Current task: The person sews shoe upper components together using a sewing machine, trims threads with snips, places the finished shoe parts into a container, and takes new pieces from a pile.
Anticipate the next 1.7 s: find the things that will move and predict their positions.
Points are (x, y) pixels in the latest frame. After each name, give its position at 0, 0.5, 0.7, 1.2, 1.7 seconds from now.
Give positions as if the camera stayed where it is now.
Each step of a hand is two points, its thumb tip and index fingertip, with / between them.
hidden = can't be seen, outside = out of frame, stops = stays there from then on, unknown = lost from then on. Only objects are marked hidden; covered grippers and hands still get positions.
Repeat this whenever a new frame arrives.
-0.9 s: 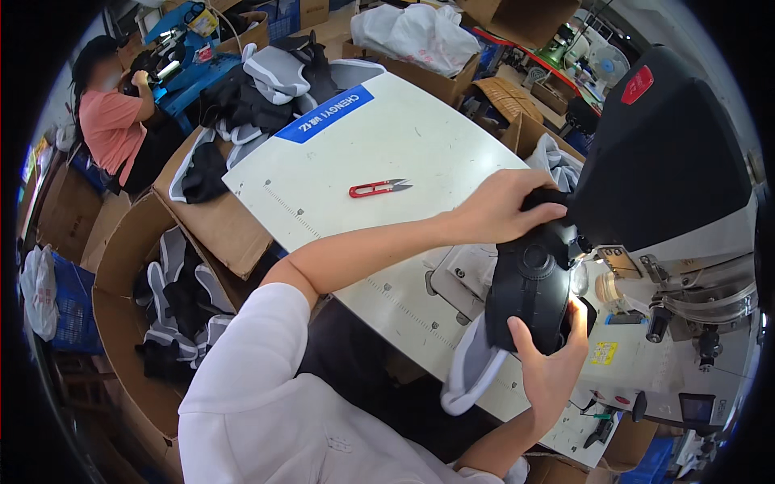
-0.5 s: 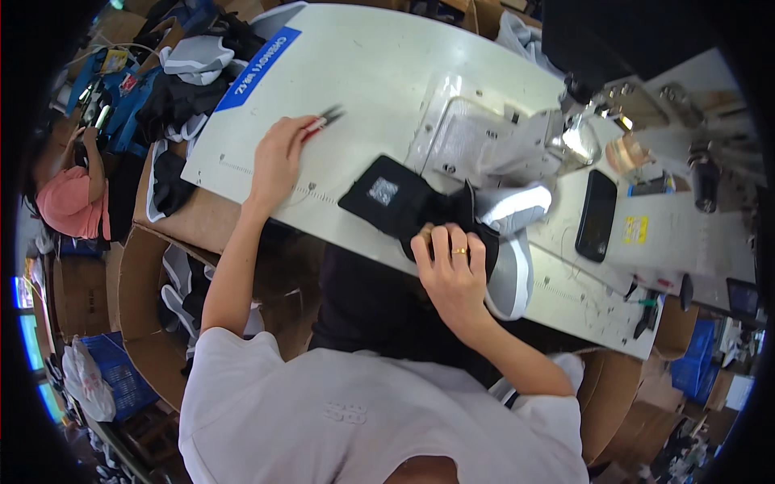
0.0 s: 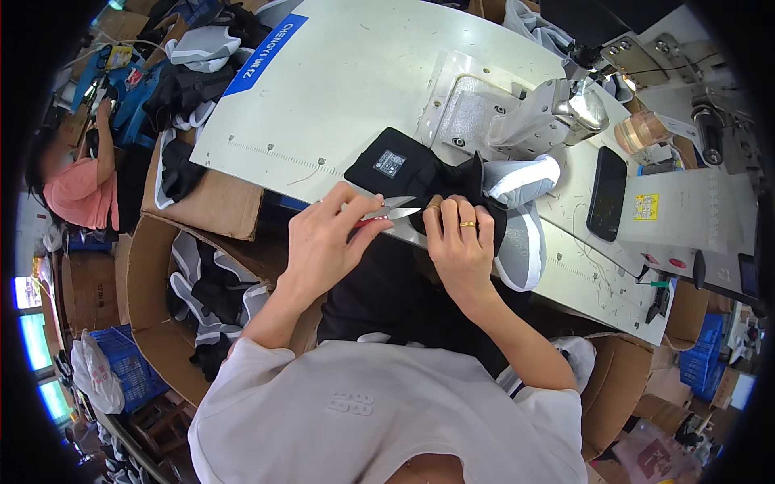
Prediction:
black and grey shoe upper: (454, 189) (459, 186) (461, 187) (528, 248) (523, 376)
red thread snips: (383, 212) (359, 187) (381, 142) (334, 91) (327, 102)
left hand: (382, 221)/(373, 207) (363, 190)/(353, 184) (385, 142)/(372, 135) (331, 94)/(324, 91) (329, 103)/(317, 85)
right hand: (446, 209)/(445, 211) (441, 214)/(443, 212) (439, 215)/(442, 212) (513, 285)/(517, 279) (490, 383)/(508, 385)

